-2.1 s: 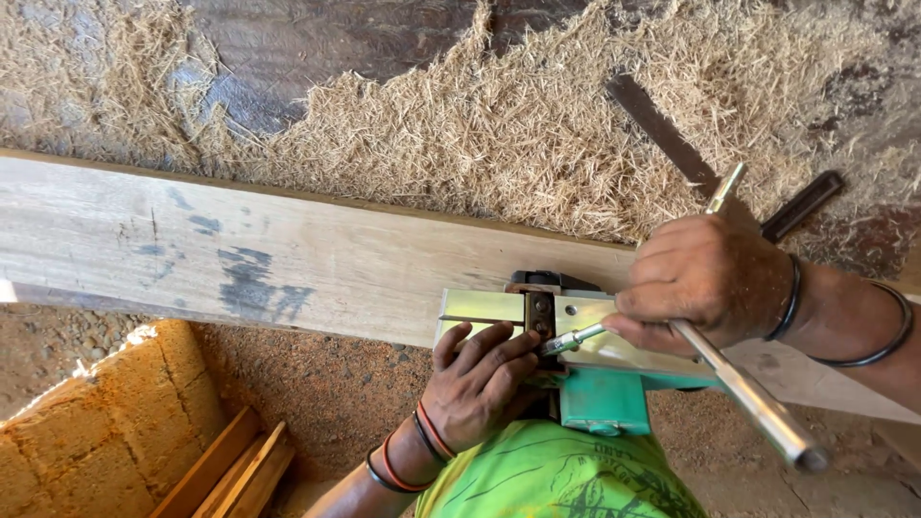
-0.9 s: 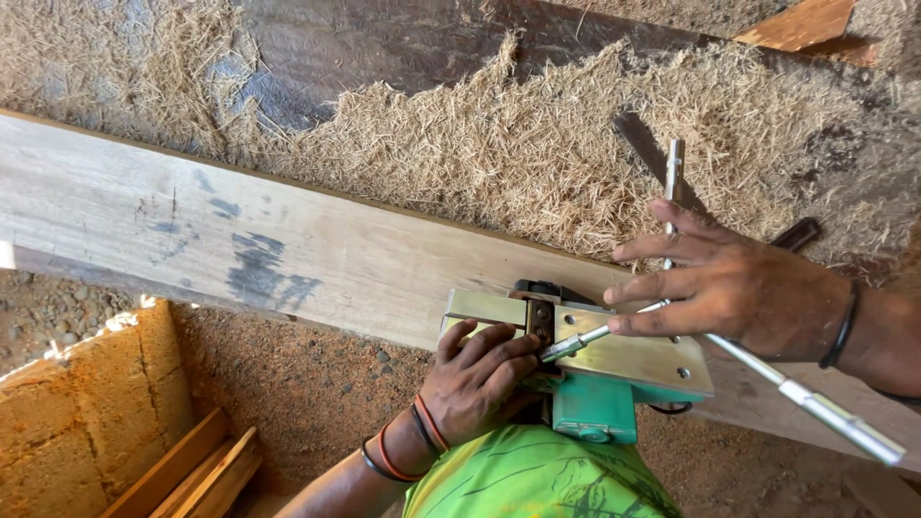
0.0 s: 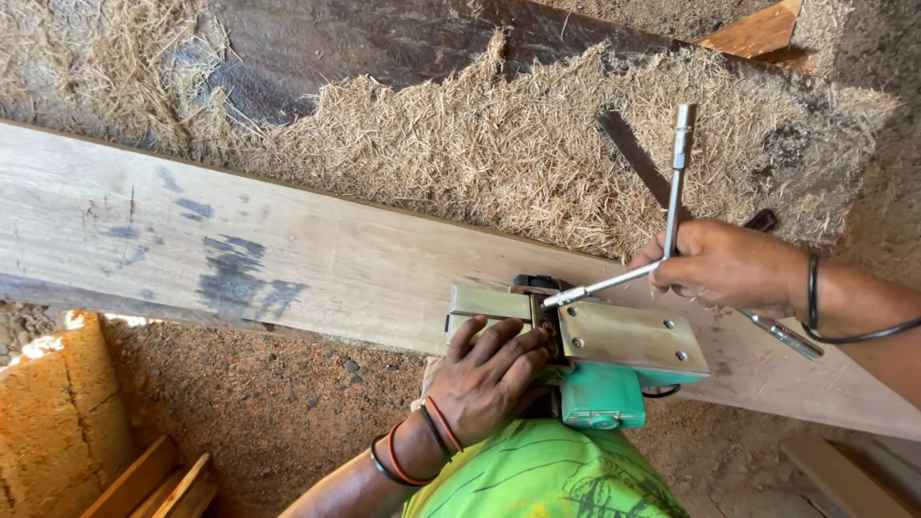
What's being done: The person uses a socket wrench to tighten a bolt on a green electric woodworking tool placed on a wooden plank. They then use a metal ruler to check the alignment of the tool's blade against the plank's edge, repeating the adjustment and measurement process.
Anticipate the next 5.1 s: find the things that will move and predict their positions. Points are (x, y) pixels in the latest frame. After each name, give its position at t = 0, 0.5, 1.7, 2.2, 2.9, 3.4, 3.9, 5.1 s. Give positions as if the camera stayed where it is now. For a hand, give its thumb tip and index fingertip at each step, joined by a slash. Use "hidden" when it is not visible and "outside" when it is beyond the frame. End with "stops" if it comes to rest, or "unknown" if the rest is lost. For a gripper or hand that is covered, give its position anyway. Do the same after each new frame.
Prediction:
Y-shaped metal socket wrench: (666, 262) (626, 260) (789, 244) (748, 368) (715, 370) hidden hidden hidden
metal try square ruler with black handle: (655, 183) (655, 183) (655, 183) (655, 183) (621, 223) (587, 262) (570, 272) (565, 271)
green electric planer: (583, 350) (576, 348) (570, 348) (560, 368) (575, 350) (577, 343) (582, 335) (584, 332)
left hand: (533, 386)/(543, 351) (527, 381)/(539, 349) (517, 383)/(536, 348) (512, 393)/(530, 358) (531, 379)/(527, 349) (537, 369)/(531, 335) (535, 363)/(532, 330) (540, 362)/(534, 330)
right hand: (645, 280)/(640, 276) (626, 275)/(626, 269) (785, 237)/(772, 249) (735, 326)/(754, 331) unknown

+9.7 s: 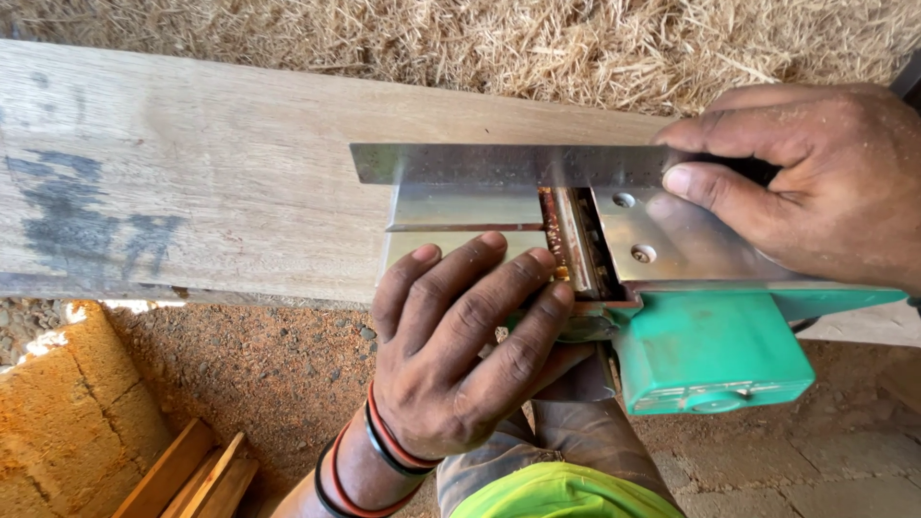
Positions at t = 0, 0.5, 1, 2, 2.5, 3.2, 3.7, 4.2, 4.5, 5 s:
metal try square ruler with black handle: (614, 165) (606, 165) (633, 161) (619, 151) (603, 155) stops
left hand: (577, 339)/(562, 288) (575, 336)/(561, 282) (572, 246)/(588, 100) (595, 308)/(578, 102) (563, 314)/(559, 274) (552, 325)/(562, 283) (555, 323)/(571, 276) (542, 329)/(574, 274) (544, 330)/(571, 277) (550, 340)/(565, 282)
right hand: (677, 178)/(670, 145) (674, 166)/(665, 140) (679, 169)/(664, 134) (682, 166)/(649, 140) (675, 165)/(657, 139) (676, 165)/(653, 142) (678, 163)/(653, 144) (676, 167)/(666, 138) (675, 174)/(668, 138) (678, 175)/(666, 146)

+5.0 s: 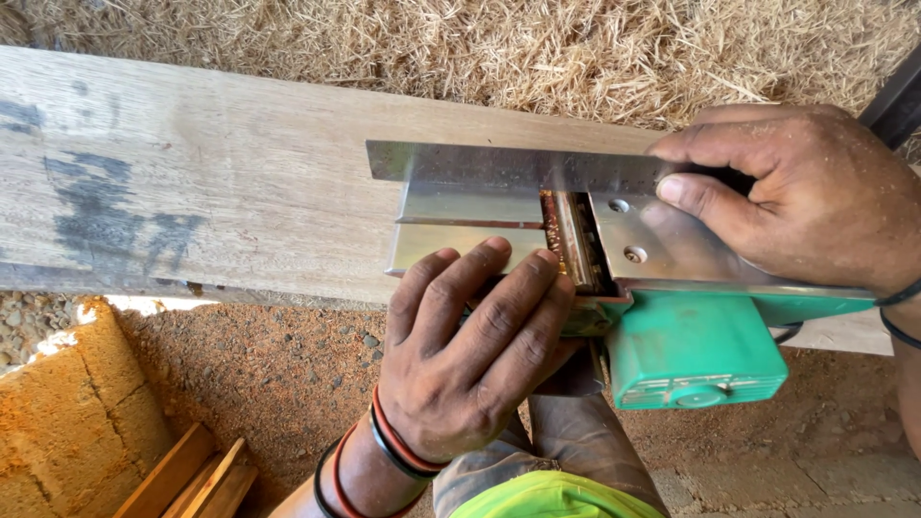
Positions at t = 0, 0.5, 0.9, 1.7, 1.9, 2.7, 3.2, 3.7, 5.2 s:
metal try square ruler with black handle: (604, 173) (603, 171) (603, 172) (616, 160) (619, 203) (613, 232) stops
right hand: (673, 187)/(661, 160) (669, 187)/(661, 154) (667, 187)/(662, 156) (687, 179)/(680, 147) (710, 218)/(687, 200) (696, 245)/(676, 220) stops

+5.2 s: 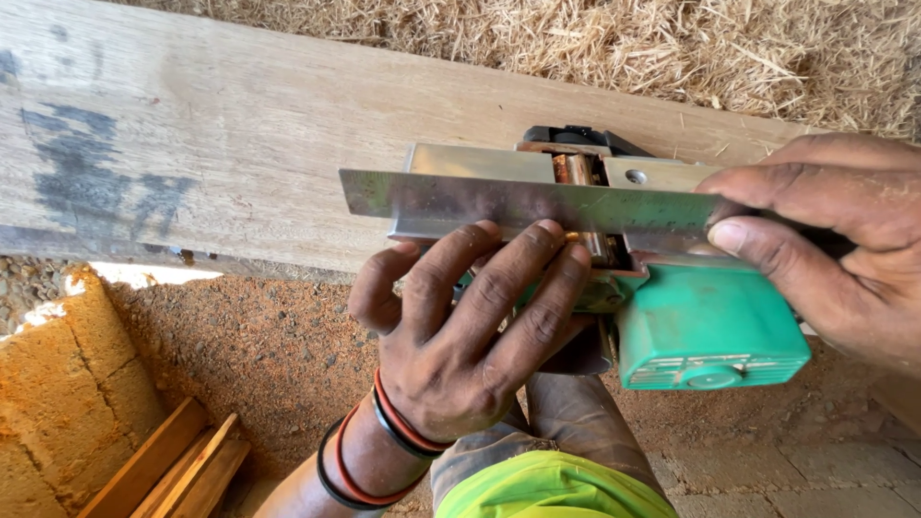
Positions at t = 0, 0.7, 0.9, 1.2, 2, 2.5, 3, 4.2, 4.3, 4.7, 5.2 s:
metal try square ruler with black handle: (626, 210) (628, 205) (627, 207) (625, 207) (625, 207) (622, 209) (617, 208) (607, 215) stops
left hand: (560, 308)/(584, 245) (549, 308)/(583, 241) (563, 304)/(582, 239) (568, 303)/(582, 238) (564, 304)/(583, 240) (573, 305)/(584, 245) (568, 281)/(550, 298) (578, 281)/(575, 269) (578, 284)/(574, 268) (571, 287)/(565, 271) (570, 291)/(550, 290)

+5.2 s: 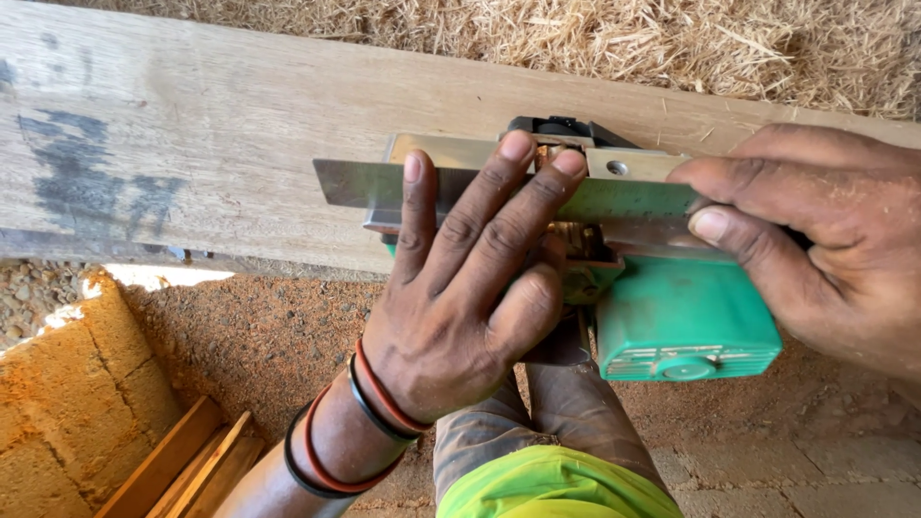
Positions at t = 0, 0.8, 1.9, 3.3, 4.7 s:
Y-shaped metal socket wrench: hidden hidden (913, 231) outside (814, 5)
metal try square ruler with black handle: (604, 199) (593, 180) (733, 20) stops
green electric planer: (633, 249) (633, 241) (645, 285) (617, 238) (617, 234)
left hand: (546, 277)/(527, 276) (555, 271)/(515, 278) (543, 351)/(597, 232) (520, 299)/(557, 237) (526, 295)/(556, 234)
right hand: (694, 210)/(673, 178) (695, 202)/(674, 167) outside/(907, 214) (791, 45)/(741, 31) (771, 16)/(731, 24)

